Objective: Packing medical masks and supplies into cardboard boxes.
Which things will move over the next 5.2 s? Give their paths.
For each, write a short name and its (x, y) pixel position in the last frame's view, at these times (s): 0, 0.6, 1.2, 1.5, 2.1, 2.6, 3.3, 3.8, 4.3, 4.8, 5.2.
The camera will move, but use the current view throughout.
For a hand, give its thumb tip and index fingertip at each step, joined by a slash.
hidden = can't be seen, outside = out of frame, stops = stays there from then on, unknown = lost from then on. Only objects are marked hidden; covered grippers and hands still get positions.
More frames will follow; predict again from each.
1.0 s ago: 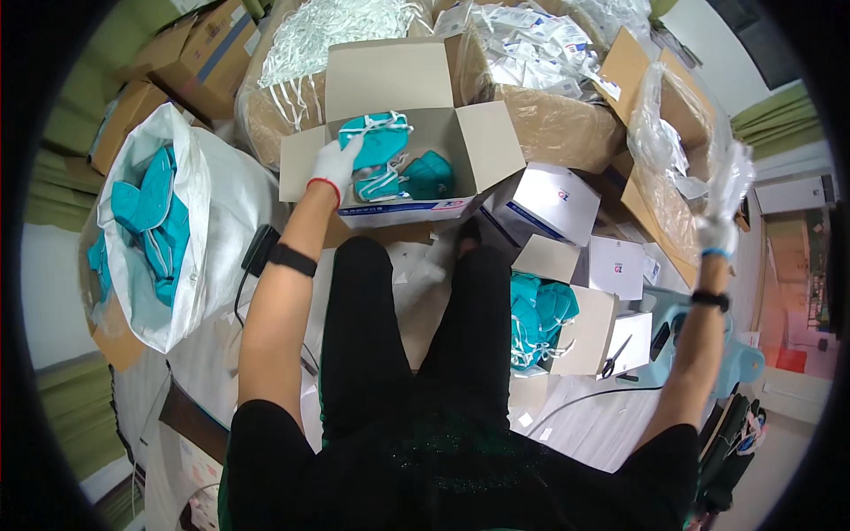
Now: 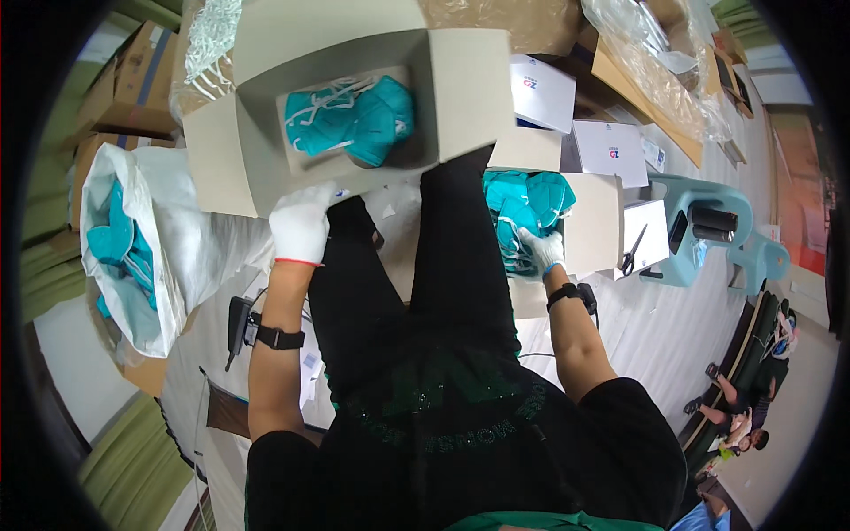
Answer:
open white carton with grey interior: (343, 117) (352, 160) (511, 222) (668, 372) (571, 184) (579, 192) (604, 260) (326, 91) (338, 84) (330, 91) (330, 91)
closed white carton with ZD logo: (541, 93) (541, 93) (541, 93) (541, 93) (541, 93) (541, 93) (541, 93) (541, 93) (541, 93) (541, 93) (512, 72)
bunch of teal masks: (345, 121) (361, 170) (501, 240) (668, 360) hidden hidden hidden (521, 187) stops
left hand: (316, 203)/(327, 187) (337, 260)/(350, 237) (488, 315)/(492, 304) (596, 380)/(608, 360) (498, 204)/(507, 191) (512, 214)/(525, 197) (547, 304)/(568, 291) (368, 140)/(370, 131) (359, 131)/(351, 101) (420, 141)/(426, 117) (478, 98)/(469, 87)
right hand: (519, 230)/(542, 230) (516, 203)/(514, 211) (558, 232)/(560, 227) (586, 265)/(580, 257) (586, 234)/(581, 222) (603, 235)/(600, 223) (562, 206)/(547, 195) (541, 203)/(523, 197) (570, 140)/(566, 139) (549, 95)/(570, 97) (561, 109)/(567, 111)

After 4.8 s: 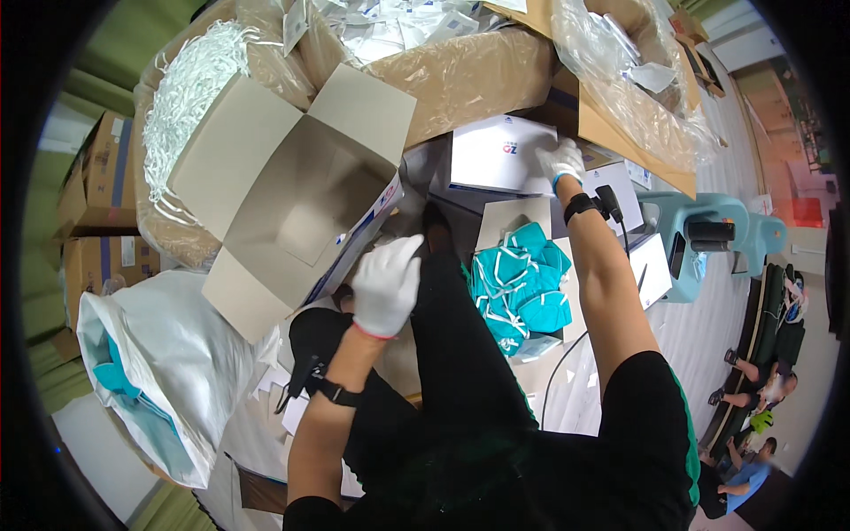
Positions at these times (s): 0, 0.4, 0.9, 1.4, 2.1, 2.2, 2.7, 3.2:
closed white carton with ZD logo: (503, 157) (507, 157) (502, 156) (515, 188) (516, 329) (484, 423) (391, 455) (400, 453)
left hand: (415, 257)/(417, 232) (468, 173)/(456, 160) (465, 150)/(457, 160) (487, 219)/(485, 229) (536, 426)/(516, 432) (521, 501)/(506, 498) (405, 466)/(361, 443) (397, 434)/(354, 409)
right hand: (541, 151)/(562, 147) (555, 164)/(562, 163) (562, 138)/(565, 135) (583, 151)/(583, 152) (606, 167)/(603, 169) (576, 190)/(575, 191) (407, 324)/(421, 286) (366, 367)/(347, 359)

